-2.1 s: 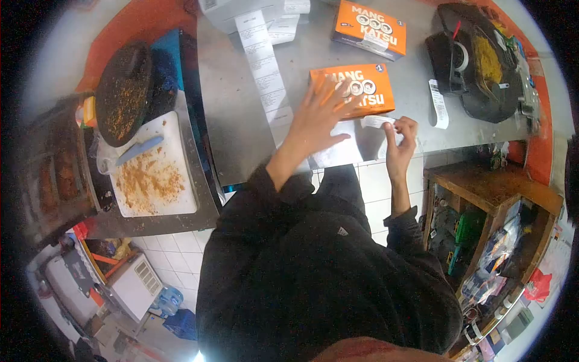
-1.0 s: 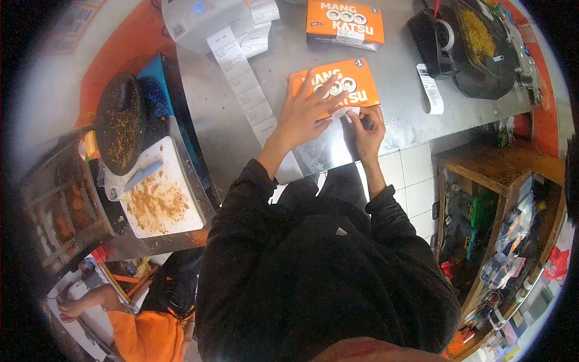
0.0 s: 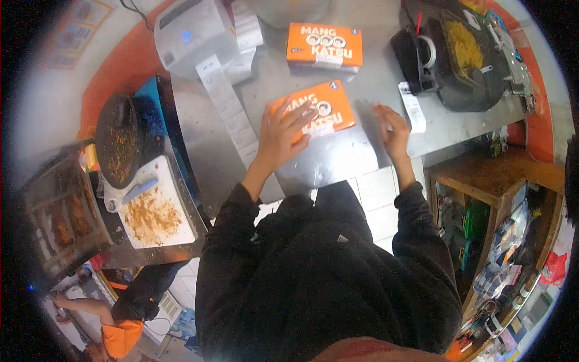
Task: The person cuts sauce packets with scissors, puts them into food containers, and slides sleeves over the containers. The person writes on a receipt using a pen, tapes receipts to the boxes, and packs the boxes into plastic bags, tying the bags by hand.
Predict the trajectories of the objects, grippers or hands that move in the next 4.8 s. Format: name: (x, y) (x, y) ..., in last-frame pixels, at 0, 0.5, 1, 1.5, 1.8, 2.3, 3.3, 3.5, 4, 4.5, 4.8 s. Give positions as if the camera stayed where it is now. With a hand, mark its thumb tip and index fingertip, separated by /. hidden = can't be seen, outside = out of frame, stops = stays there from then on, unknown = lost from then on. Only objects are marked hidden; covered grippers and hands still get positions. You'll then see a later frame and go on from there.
orange Mang Katsu box: (312, 111) (323, 103) hidden hidden hidden hidden hidden hidden hidden hidden hidden
orange Mang Katsu box: (325, 45) (321, 43) (304, 116) (311, 108) (311, 108) (311, 108) (311, 108) (311, 108) (342, 132) (499, 242) (504, 237)
white printed receipt: (413, 108) (413, 108) (413, 108) (359, 115) (306, 110) (308, 110) (313, 107) (315, 106) (445, 174) stops
left hand: (304, 131)/(314, 109) (294, 37)/(288, 33) (284, 122)/(260, 115) (367, 108)/(360, 90) (307, 115)/(303, 99) (310, 121)/(302, 99) (302, 121)/(301, 100) (300, 121)/(299, 100) (312, 139)/(299, 123) (498, 235)/(503, 215) (509, 232)/(510, 219)
right hand: (377, 116)/(375, 102) (360, 46)/(359, 34) (392, 96)/(393, 86) (383, 112)/(387, 97) (440, 77)/(443, 75) (440, 82)/(435, 80) (320, 100)/(309, 72) (320, 95)/(320, 42) (381, 137)/(376, 110) (500, 259)/(501, 250) (503, 251)/(500, 246)

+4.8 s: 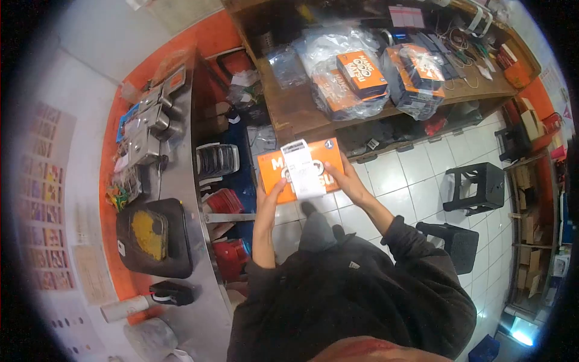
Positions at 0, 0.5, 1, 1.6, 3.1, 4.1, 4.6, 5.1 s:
orange Mang Katsu box: hidden hidden hidden (291, 107) (346, 90) (357, 65) stops
orange Mang Katsu box: (301, 171) (284, 92) (274, 68) (354, 38) (360, 47) (360, 47) (354, 51) (350, 72)
clear plastic bag: (346, 98) (346, 98) (346, 98) (346, 98) (328, 92) (333, 98) (341, 99) (341, 82)
left hand: (283, 180)/(273, 167) (271, 91)/(271, 90) (246, 83)/(245, 80) (280, 91)/(278, 82) (310, 72)/(311, 67) (322, 85)/(317, 82) (322, 70)/(314, 56) (331, 26)/(330, 21)
right hand: (325, 165)/(330, 148) (291, 87)/(310, 71) (279, 82)/(282, 48) (329, 46)/(343, 14) (337, 90)/(349, 72) (341, 68)/(354, 56) (362, 60)/(349, 30) (353, 22)/(353, 18)

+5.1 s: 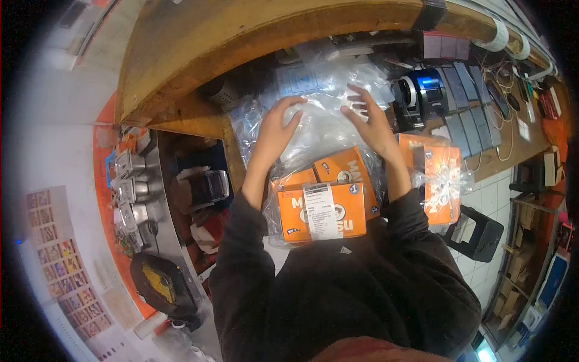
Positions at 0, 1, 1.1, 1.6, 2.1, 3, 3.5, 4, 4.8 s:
clear plastic bag: (321, 127) (309, 119) (306, 115) (294, 100) (314, 100) (319, 128) (322, 112) (321, 118) (303, 135)
left hand: (303, 117)/(303, 101) (292, 106)/(283, 96) (286, 107)/(275, 99) (279, 89)/(272, 76) (297, 123)/(291, 117) (307, 162)/(298, 131) (317, 158)/(317, 123) (310, 148)/(307, 135) (283, 127)/(281, 132)
right hand: (344, 109)/(350, 87) (313, 102)/(325, 89) (313, 104)/(325, 89) (309, 106)/(314, 107) (333, 105)/(327, 131) (327, 139)/(321, 133) (327, 138)/(321, 132) (327, 136)/(321, 134) (319, 123)/(321, 110)

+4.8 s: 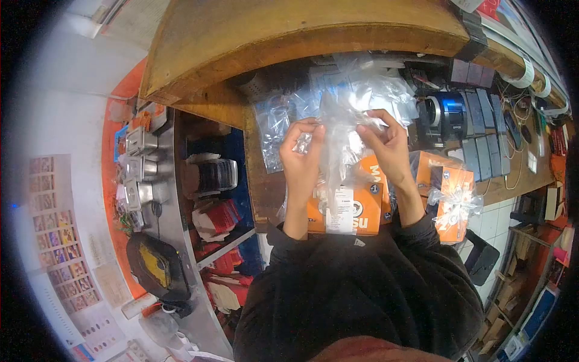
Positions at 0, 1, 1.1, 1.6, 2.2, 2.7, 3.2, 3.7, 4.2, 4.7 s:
clear plastic bag: (344, 195) (344, 195) (334, 186) (341, 179) (353, 177) (359, 178) (369, 177) (370, 179) (370, 179) (366, 181)
clear plastic bag: (339, 140) (355, 91) (329, 133) hidden hidden hidden hidden hidden hidden hidden
left hand: (322, 129)/(319, 133) (334, 150)/(329, 135) (335, 163)/(332, 154) (332, 156)/(343, 143) (337, 138)/(335, 139) (362, 142)/(356, 147) (378, 145)/(370, 148) stops
right hand: (358, 131)/(360, 118) (355, 111)/(349, 105) (340, 145)/(337, 143) (335, 165)/(337, 160) (473, 114)/(468, 107) (463, 83)/(472, 82) (458, 85)/(467, 76) (460, 86)/(468, 80) (461, 87)/(469, 81) (460, 86)/(461, 80)

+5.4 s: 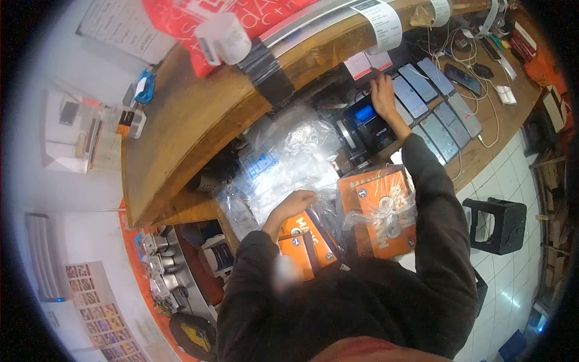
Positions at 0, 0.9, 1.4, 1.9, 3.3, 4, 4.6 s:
clear plastic bag: (308, 226) (276, 266) (247, 298) (235, 308) (267, 269) (246, 294) (258, 278)
left hand: (313, 198)/(312, 199) (269, 237)/(273, 231) (215, 297)/(215, 297) (209, 310)/(220, 300) (266, 273)/(258, 261) (209, 304)/(197, 286) (216, 270)/(222, 264)
right hand: (372, 81)/(375, 69) (301, 248)/(309, 239) (308, 290)/(309, 287) (252, 312)/(254, 308) (279, 269)/(273, 253) (268, 297)/(260, 269) (262, 265)/(256, 259)

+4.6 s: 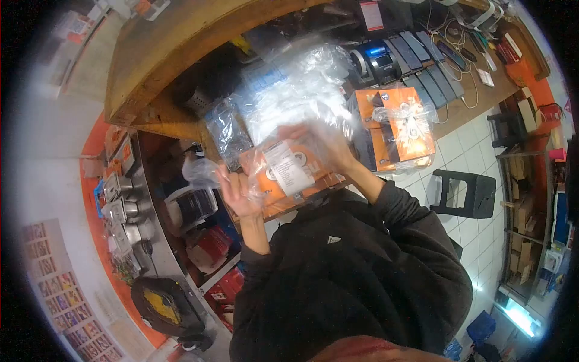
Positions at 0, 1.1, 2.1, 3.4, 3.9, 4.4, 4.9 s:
left hand: (216, 171)/(231, 157) (315, 194)/(315, 183) (281, 171)/(277, 161) (233, 148)/(232, 150) (261, 164)/(254, 162) (274, 153)/(278, 144) (294, 171)/(295, 166)
right hand: (304, 136)/(291, 135) (280, 135)/(275, 160) (300, 180)/(284, 170) (334, 196)/(321, 187) (297, 153)/(298, 151) (288, 163)/(282, 140) (306, 176)/(289, 169)

